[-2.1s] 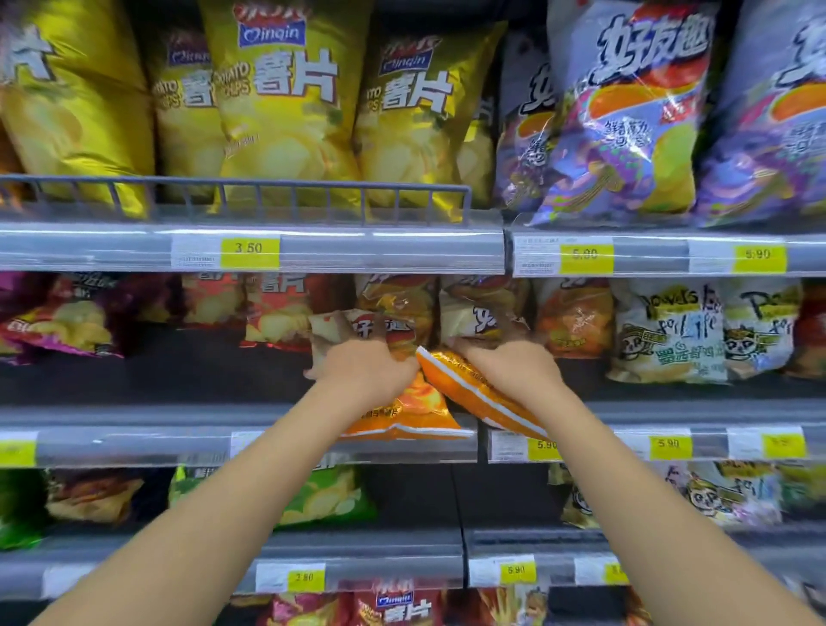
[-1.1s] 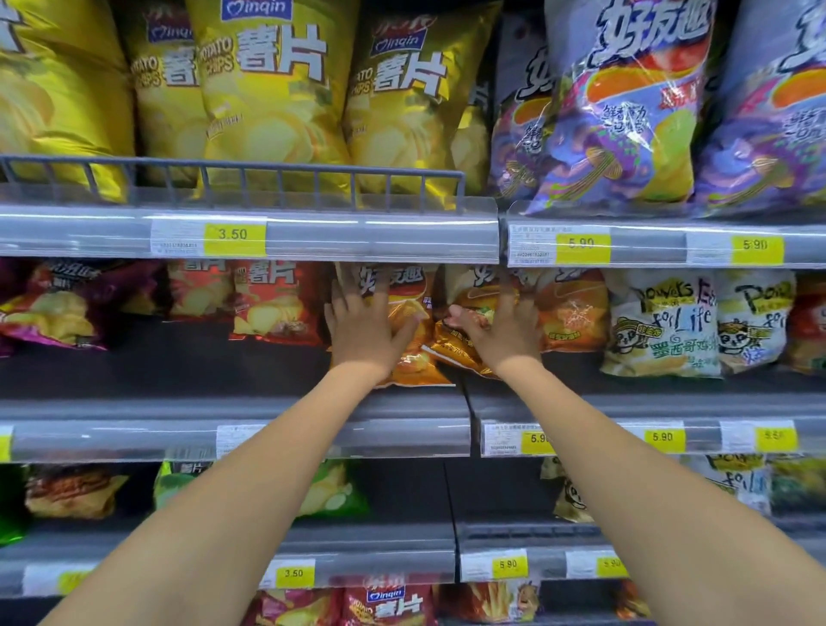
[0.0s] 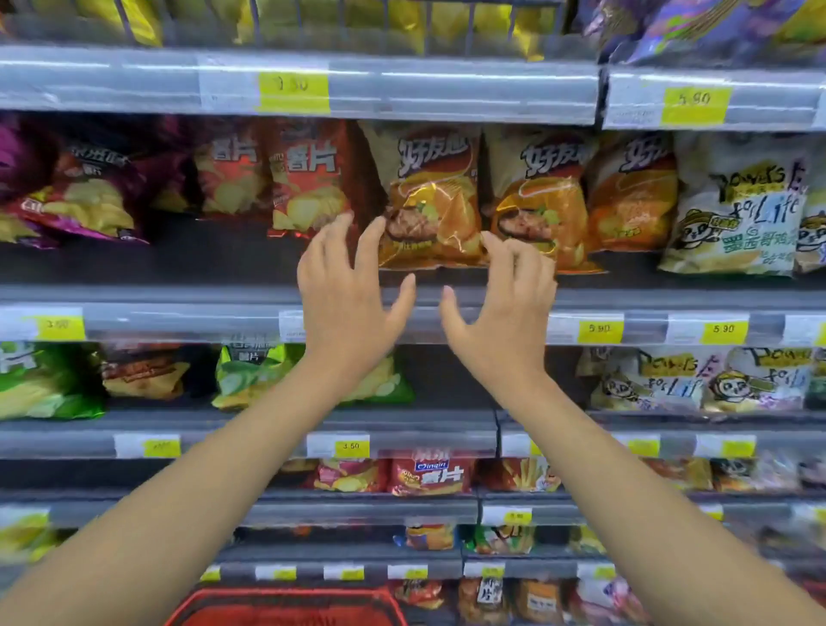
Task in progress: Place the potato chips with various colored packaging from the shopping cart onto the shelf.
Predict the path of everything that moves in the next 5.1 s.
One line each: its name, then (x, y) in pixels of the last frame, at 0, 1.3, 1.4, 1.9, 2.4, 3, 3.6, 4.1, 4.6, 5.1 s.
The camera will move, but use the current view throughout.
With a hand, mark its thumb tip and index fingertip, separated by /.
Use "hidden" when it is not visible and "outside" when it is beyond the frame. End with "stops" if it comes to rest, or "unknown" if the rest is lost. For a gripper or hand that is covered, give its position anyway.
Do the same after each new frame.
red Qinqin chip bag: hidden outside outside outside outside outside outside (151, 211) (196, 202) (233, 201)
red Qinqin chip bag: hidden outside outside outside outside outside (189, 308) (264, 224) (279, 205) (288, 207)
left hand: (408, 270)/(372, 223) outside outside outside outside/(152, 616) outside outside (159, 185)/(105, 142) (195, 179)/(137, 139) (237, 186)/(192, 158)
right hand: (450, 283)/(485, 239) outside outside outside outside (101, 608)/(199, 490) (128, 254)/(253, 188) (227, 150)/(282, 171) (239, 155)/(324, 156) (253, 167)/(325, 164)

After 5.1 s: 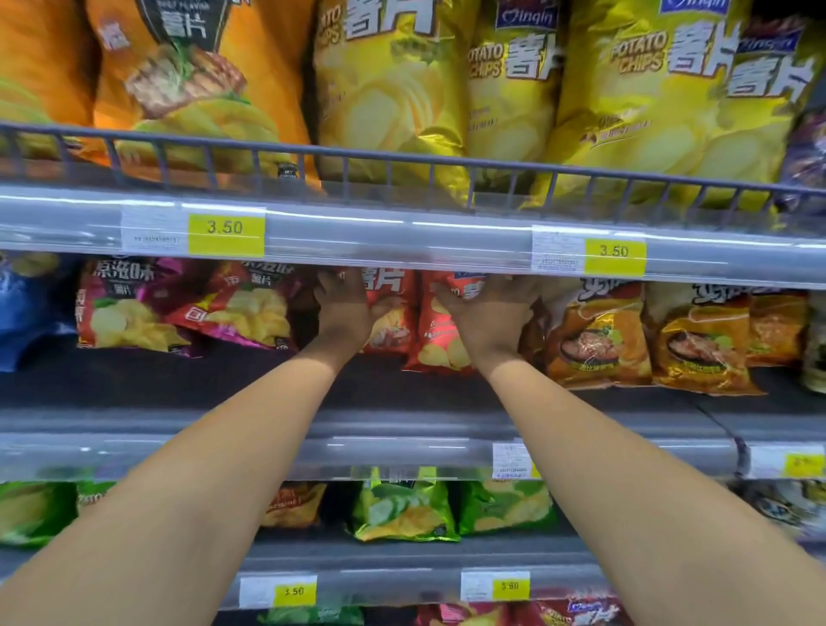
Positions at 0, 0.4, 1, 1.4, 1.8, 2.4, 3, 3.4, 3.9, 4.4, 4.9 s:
magenta and red chip bag: (134, 305) (134, 305) (126, 302) (145, 297) (145, 296) (145, 295) (145, 297) (135, 287) stops
magenta and red chip bag: (241, 305) (241, 305) (242, 301) (258, 295) (267, 293) (276, 291) (275, 296) (259, 294) (278, 294) stops
blue Lay's chip bag: (23, 307) (23, 307) (23, 307) (23, 307) (23, 307) (23, 307) (23, 307) (23, 307) (23, 307) (15, 297) (56, 289)
left hand: (401, 298)/(349, 267) (397, 306)/(346, 264) (197, 301)/(140, 252) (193, 319)/(153, 248) (176, 303)/(137, 248) (175, 277)/(145, 243) (182, 288)/(154, 244) (166, 302)/(126, 260) (100, 311)/(79, 259) outside outside
right hand: (433, 285)/(491, 280) (434, 287)/(507, 268) (247, 306)/(308, 276) (243, 292)/(313, 256) (252, 309)/(306, 252) (279, 273)/(331, 257) (274, 276)/(336, 270) (209, 297)/(263, 262) (122, 316)/(160, 293) outside/(53, 278) outside/(43, 248)

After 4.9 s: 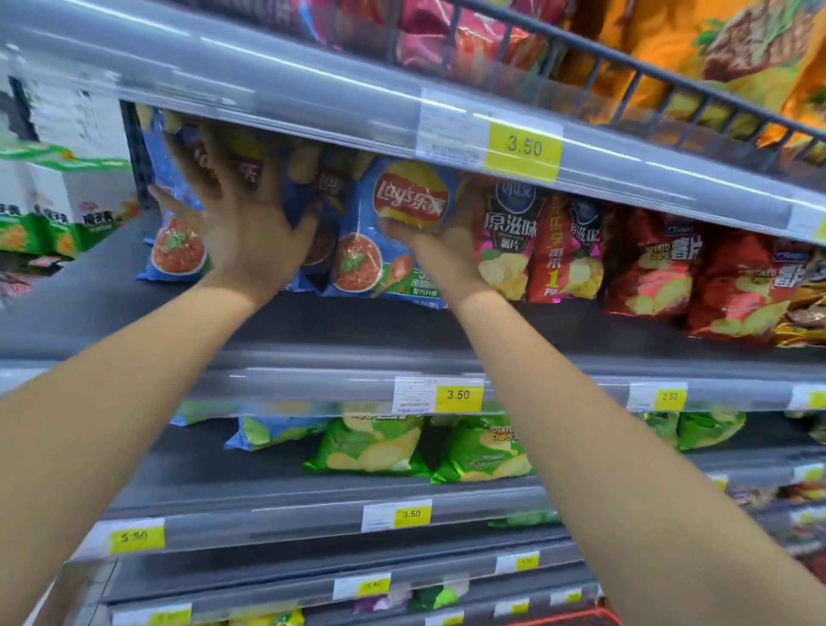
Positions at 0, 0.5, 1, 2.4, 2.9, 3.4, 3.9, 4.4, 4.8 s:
orange and cream chip bag: (804, 307) (804, 307) (804, 307) (804, 307) (804, 307) (773, 295) (779, 296) (777, 298) (759, 299)
orange and cream chip bag: hidden hidden outside outside outside (820, 303) outside (807, 303) (793, 304)
red Qinqin chip bag: (656, 265) (656, 265) (656, 265) (672, 271) (674, 278) stops
magenta and red chip bag: (506, 240) (506, 240) (490, 239) (619, 267) stops
blue Lay's chip bag: (394, 232) (369, 227) (392, 234) hidden hidden hidden hidden hidden hidden
blue Lay's chip bag: (219, 207) (226, 208) (243, 216) hidden hidden hidden hidden hidden hidden
left hand: (314, 200)/(271, 143) (302, 189)/(280, 148) (425, 210)/(370, 171) (689, 305)/(686, 229) outside outside/(814, 251) outside/(825, 253) outside/(798, 257) outside/(781, 262)
right hand: (376, 223)/(439, 194) (353, 233)/(429, 177) (453, 230)/(502, 208) (718, 293)/(772, 255) outside outside outside outside outside

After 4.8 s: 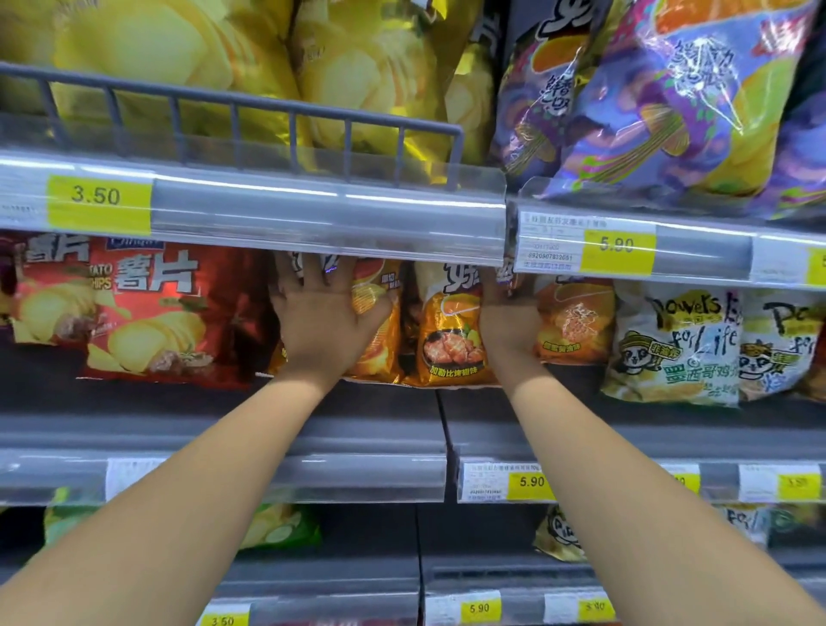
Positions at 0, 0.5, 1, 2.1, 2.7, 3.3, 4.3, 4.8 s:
orange and cream chip bag: (346, 315) (337, 315) (315, 323) stops
orange and cream chip bag: (462, 321) (463, 321) (454, 336) stops
yellow Qinqin chip bag: (174, 65) (174, 65) (174, 65) outside outside outside outside outside
yellow Qinqin chip bag: (374, 75) (374, 75) (374, 75) (378, 15) (378, 15) outside stops
left hand: (390, 292)/(342, 257) (353, 309)/(318, 279) (194, 356)/(164, 264) outside outside outside outside outside
right hand: (485, 268)/(499, 283) (488, 286)/(525, 300) (312, 350)/(383, 292) (311, 70)/outside (361, 89)/outside outside outside outside

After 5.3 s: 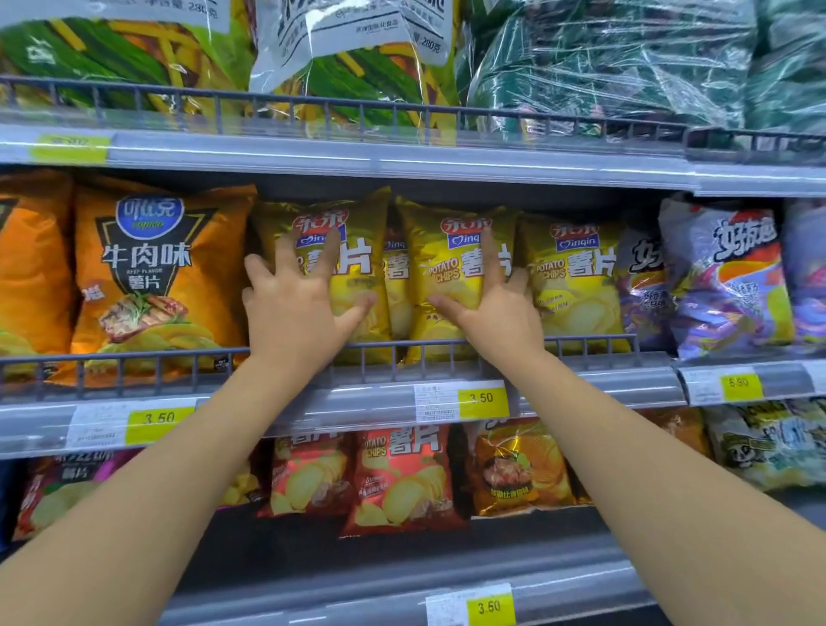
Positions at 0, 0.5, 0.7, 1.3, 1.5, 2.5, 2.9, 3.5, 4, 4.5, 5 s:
magenta and red chip bag: (71, 490) (71, 490) (71, 490) (71, 490) (71, 490) (71, 490) (71, 490) (71, 490) (71, 490) (71, 490) (84, 462)
magenta and red chip bag: (200, 477) (200, 477) (200, 477) (200, 477) (200, 477) (200, 477) (200, 477) (200, 477) (200, 477) (200, 477) (197, 454)
yellow Qinqin chip bag: (457, 278) (481, 277) (482, 272) (484, 272) (466, 277) (466, 277) (466, 277) (466, 277) (466, 277) (466, 277) hidden
orange beef-flavor chip bag: (157, 278) (157, 278) (157, 278) (157, 278) (157, 278) (157, 278) (165, 278) (155, 278) (150, 270) (78, 301) hidden
orange beef-flavor chip bag: (28, 271) (28, 271) (28, 271) (28, 271) (28, 271) (28, 271) (4, 280) outside outside outside hidden
left hand: (370, 290)/(327, 235) (460, 292)/(422, 208) (525, 319)/(511, 233) (517, 302)/(489, 229) (387, 273)/(347, 214) (179, 293)/(124, 217) (43, 275)/outside (20, 279)/outside (25, 326)/outside outside (122, 491)/(113, 428)
right hand: (433, 290)/(490, 226) (528, 250)/(567, 211) (542, 290)/(603, 225) (557, 265)/(603, 224) (455, 241)/(487, 195) (218, 276)/(269, 223) (106, 285)/(219, 223) (118, 293)/(219, 227) (127, 298)/(224, 245) (74, 360)/(147, 318) (186, 486)/(238, 442)

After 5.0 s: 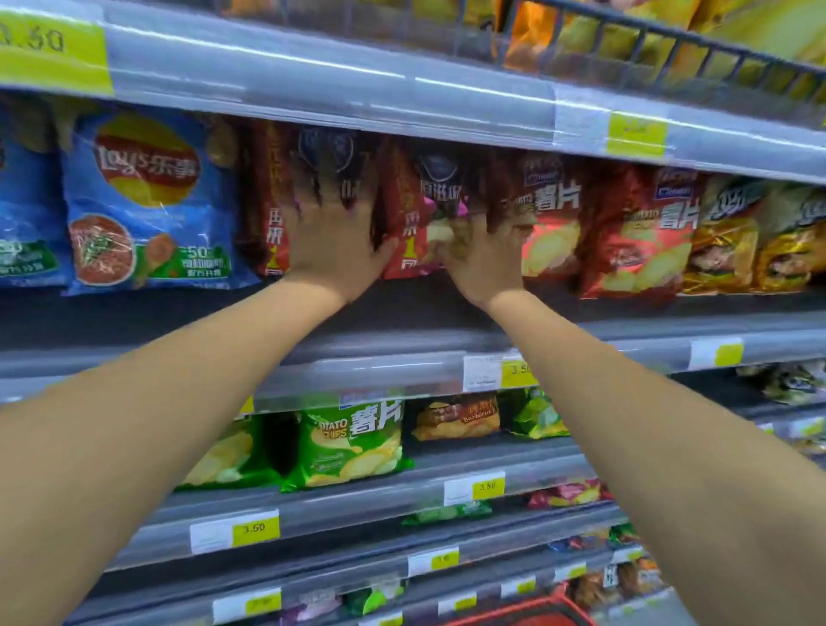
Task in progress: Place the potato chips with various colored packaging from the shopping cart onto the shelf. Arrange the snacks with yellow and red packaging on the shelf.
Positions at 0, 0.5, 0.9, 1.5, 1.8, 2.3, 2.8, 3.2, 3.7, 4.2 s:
left hand: (397, 233)/(369, 160) (384, 242)/(346, 150) (401, 234)/(347, 150) (375, 207)/(305, 143) (387, 216)/(314, 138) (383, 233)/(357, 154) (497, 266)/(461, 197) (795, 524)/(763, 444) outside outside
right hand: (437, 239)/(477, 201) (399, 234)/(454, 173) (405, 227)/(466, 177) (396, 224)/(460, 178) (395, 227)/(460, 179) (396, 229)/(452, 176) (525, 284)/(555, 239) outside outside outside

